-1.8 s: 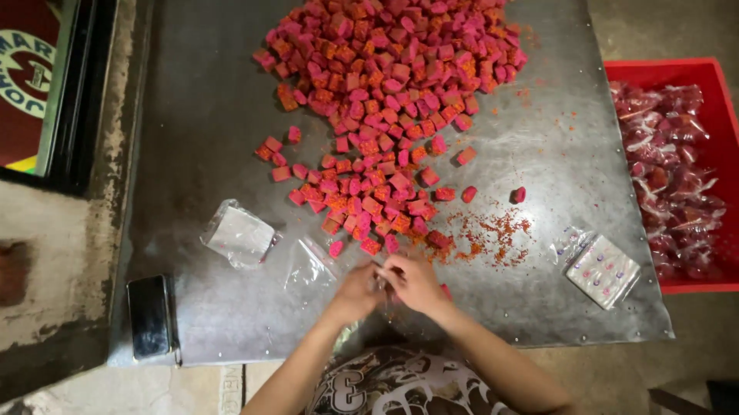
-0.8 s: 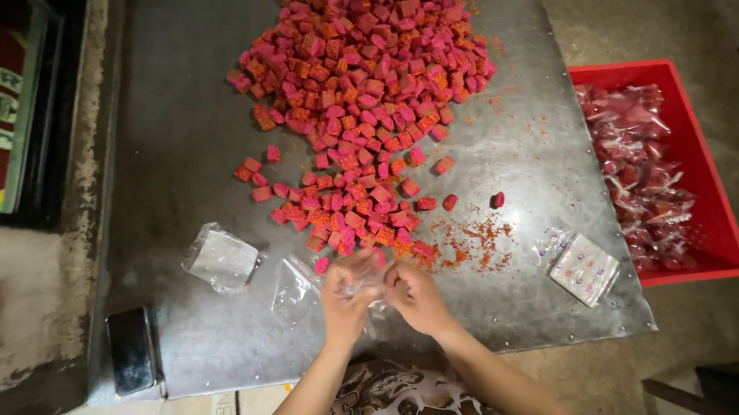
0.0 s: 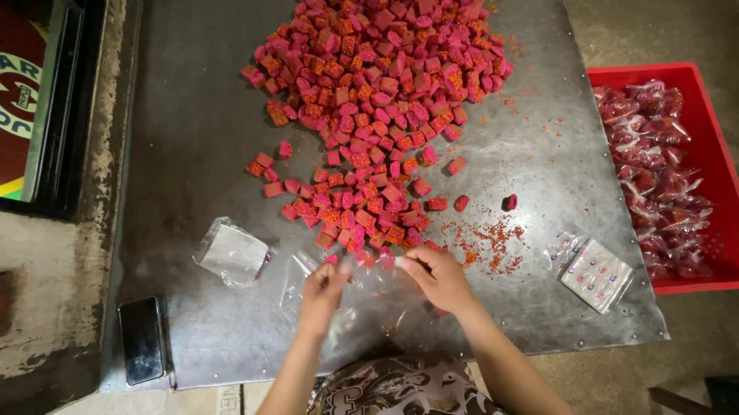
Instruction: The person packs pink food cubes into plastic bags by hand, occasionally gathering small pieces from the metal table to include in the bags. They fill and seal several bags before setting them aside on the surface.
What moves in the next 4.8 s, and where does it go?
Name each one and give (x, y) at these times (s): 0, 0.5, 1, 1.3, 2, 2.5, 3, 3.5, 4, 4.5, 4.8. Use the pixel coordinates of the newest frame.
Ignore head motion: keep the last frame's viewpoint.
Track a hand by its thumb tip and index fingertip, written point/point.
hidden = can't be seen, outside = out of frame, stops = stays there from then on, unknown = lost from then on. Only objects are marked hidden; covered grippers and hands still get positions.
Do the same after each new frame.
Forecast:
clear plastic bag for pink cubes: (379, 282) (397, 300) (377, 283) (367, 270) (370, 284) (328, 287) (357, 301) (360, 302) stops
left hand: (352, 272)/(336, 283) (381, 304)/(381, 302) (351, 285)/(346, 288) (364, 297)/(363, 296) (350, 310)/(361, 283) (315, 302)/(316, 266) (339, 314)/(344, 278) (342, 316)/(352, 280) stops
right hand: (402, 264)/(405, 267) (402, 270)/(403, 267) (395, 267)/(397, 274) (385, 275)/(385, 262) (390, 293)/(384, 266) (398, 247)/(403, 217) (397, 233)/(401, 211) (403, 257)/(390, 223) (400, 231)/(406, 215) (381, 242)/(398, 204) (400, 232)/(405, 205)

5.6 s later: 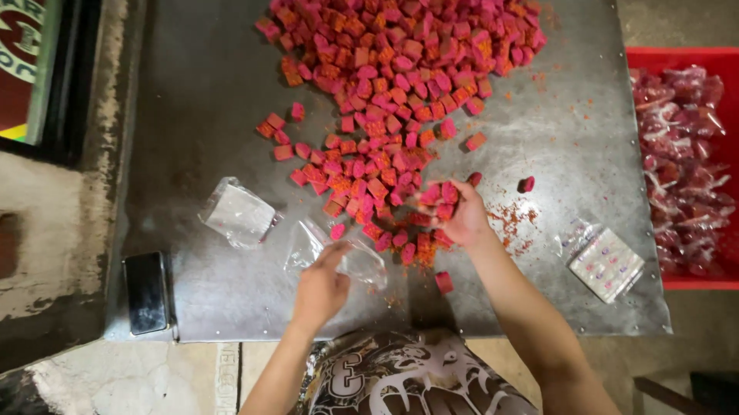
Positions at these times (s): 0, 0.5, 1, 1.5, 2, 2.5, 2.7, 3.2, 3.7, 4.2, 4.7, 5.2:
clear plastic bag for pink cubes: (360, 263) (366, 260) (367, 260) (357, 252) (348, 260) (373, 244) (397, 288) (386, 277) (381, 307) (378, 279) (430, 276) (666, 143)
handful of pink food cubes: (439, 201) (390, 275) hidden hidden hidden hidden hidden hidden hidden hidden hidden hidden
left hand: (340, 277)/(351, 246) (362, 285)/(374, 246) (351, 287)/(361, 237) (348, 282)/(355, 232) (337, 271)/(331, 248) (365, 262)/(366, 251) (369, 274)/(377, 263) (352, 260)/(359, 264) (369, 284)/(374, 263) (380, 275)/(382, 264) (411, 293)/(403, 278) (391, 271)/(365, 280)
right hand: (452, 182)/(431, 183) (398, 247)/(376, 254) (401, 261)/(383, 257) (412, 250)/(408, 230) (367, 269)/(383, 264) (389, 232)/(384, 229) (398, 251)/(392, 253) (396, 261)/(384, 256) (365, 268)/(365, 266) (379, 267)/(384, 264) (433, 258)/(422, 257) (505, 235)/(498, 215)

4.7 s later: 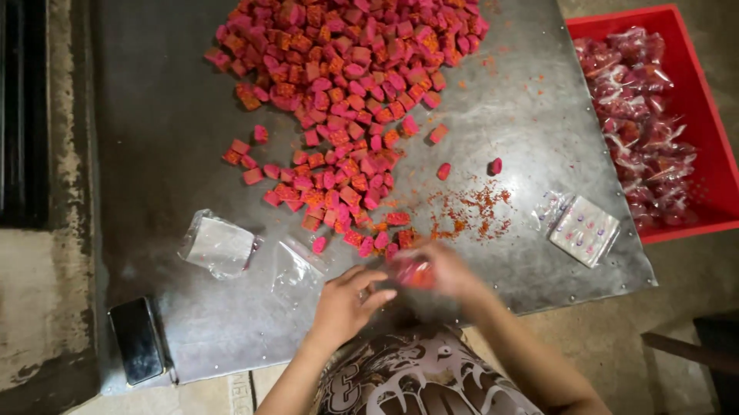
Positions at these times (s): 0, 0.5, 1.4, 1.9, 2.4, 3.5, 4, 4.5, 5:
clear plastic bag for pink cubes: (413, 273) (620, 108) hidden hidden hidden hidden hidden hidden hidden
clear plastic bag for pink cubes: hidden (367, 302) (373, 251) (384, 281) (386, 291) (340, 250) (311, 265) (331, 272) (340, 276)
handful of pink food cubes: hidden hidden hidden hidden hidden hidden hidden (405, 234) (392, 215)
left hand: (392, 294)/(383, 280) (371, 275)/(347, 288) (322, 274)/(313, 271) (367, 281)/(364, 283) (375, 288)/(369, 290) (328, 290)/(333, 268) (295, 286)/(294, 253) (315, 288)/(316, 254) (322, 289)/(327, 255)
right hand: (416, 254)/(405, 254) (482, 220)/(473, 201) (394, 243)/(393, 241) (385, 259)/(391, 263) (381, 264)/(394, 264) (363, 287)/(349, 263) (386, 288)/(386, 271) (399, 258)/(400, 218) (392, 219)/(380, 202)

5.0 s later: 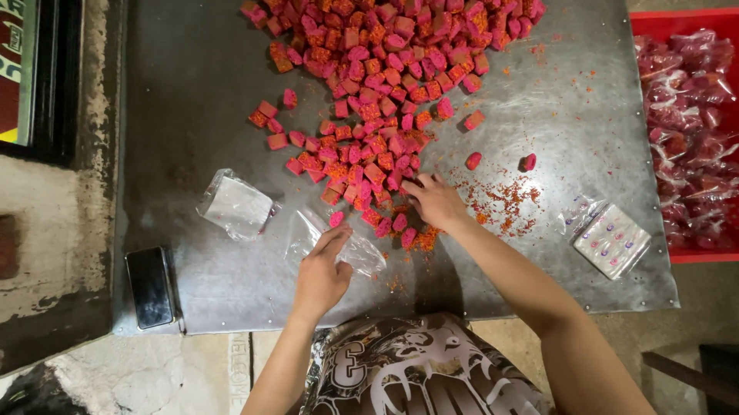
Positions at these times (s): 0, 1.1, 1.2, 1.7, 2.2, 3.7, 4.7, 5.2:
clear plastic bag for pink cubes: (359, 254) (363, 252) (361, 248) (357, 249) (369, 241) (390, 267) (387, 278) (449, 244)
handful of pink food cubes: (416, 198) (359, 249) (355, 249) (355, 246) hidden hidden hidden hidden
left hand: (340, 264)/(349, 231) (350, 272)/(357, 229) (346, 267)/(352, 225) (349, 266)/(353, 226) (349, 247)/(345, 241) (356, 239)/(362, 245) (384, 274)/(384, 261) (413, 275)/(404, 262)
right hand: (415, 202)/(405, 183) (395, 244)/(381, 244) (398, 250)/(398, 238) (388, 258)/(384, 237) (380, 236)/(381, 232) (404, 239)/(393, 239) (380, 257)/(383, 254) (466, 226)/(451, 230)

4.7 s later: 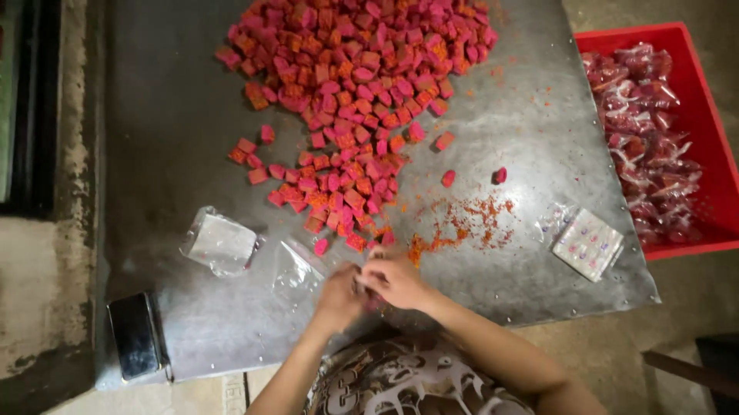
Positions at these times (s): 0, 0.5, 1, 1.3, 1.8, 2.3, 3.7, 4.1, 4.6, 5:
clear plastic bag for pink cubes: (373, 294) (432, 254) hidden hidden hidden hidden hidden hidden hidden hidden
clear plastic bag for pink cubes: hidden hidden (374, 287) (364, 278) (365, 273) (371, 283) (358, 277) (345, 279) (329, 282) (338, 277)
handful of pink food cubes: hidden hidden hidden hidden hidden hidden hidden (377, 239) (359, 233) (364, 230)
left hand: (369, 290)/(368, 277) (396, 288)/(387, 276) (364, 268)/(349, 280) (365, 257)/(348, 252) (362, 261)/(340, 282) (358, 282)/(352, 281) (341, 300)/(350, 275) (371, 316)/(378, 280) (311, 298)/(313, 267) (319, 293)/(323, 262)
right hand: (364, 273)/(367, 271) (446, 235)/(432, 240) (392, 292)/(388, 271) (376, 259)/(381, 258) (376, 254)/(385, 265) (379, 259)/(384, 256) (377, 278)/(370, 248) (366, 330)/(364, 315) (346, 246)/(360, 214) (358, 243)/(355, 222)

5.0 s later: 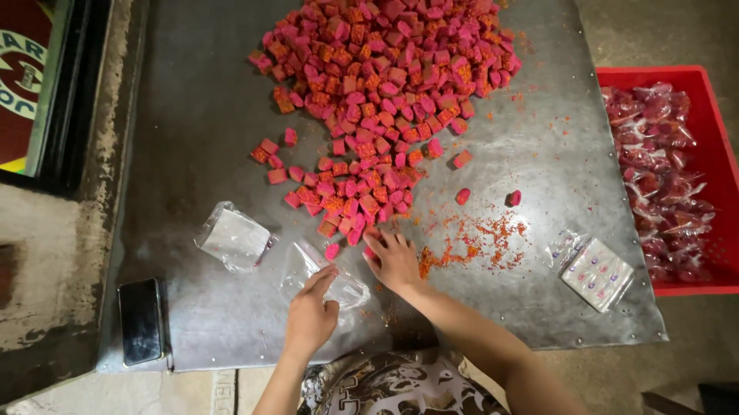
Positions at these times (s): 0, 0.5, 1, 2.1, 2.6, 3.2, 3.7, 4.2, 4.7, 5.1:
clear plastic bag for pink cubes: (348, 288) (357, 291) (364, 284) (386, 288) (382, 284) (384, 303) (377, 301) (379, 292) (395, 312) (420, 307)
handful of pink food cubes: (375, 244) (376, 246) (392, 291) hidden hidden hidden hidden hidden hidden hidden
left hand: (327, 302)/(334, 271) (337, 301)/(345, 272) (360, 292)/(363, 257) (366, 288)/(358, 270) (368, 279)/(372, 276) (348, 276)/(356, 287) (362, 279)/(366, 271) (371, 284)/(373, 260) (393, 306)/(391, 292) (417, 307)/(412, 294)
right hand: (368, 257)/(367, 236) (373, 259)/(370, 243) (394, 273)/(383, 268) (389, 265)/(397, 262) (402, 261)/(394, 261) (393, 263)/(382, 266) (380, 281)/(380, 280) (378, 271)/(377, 270) (385, 286)/(388, 287) (439, 271)/(428, 268)

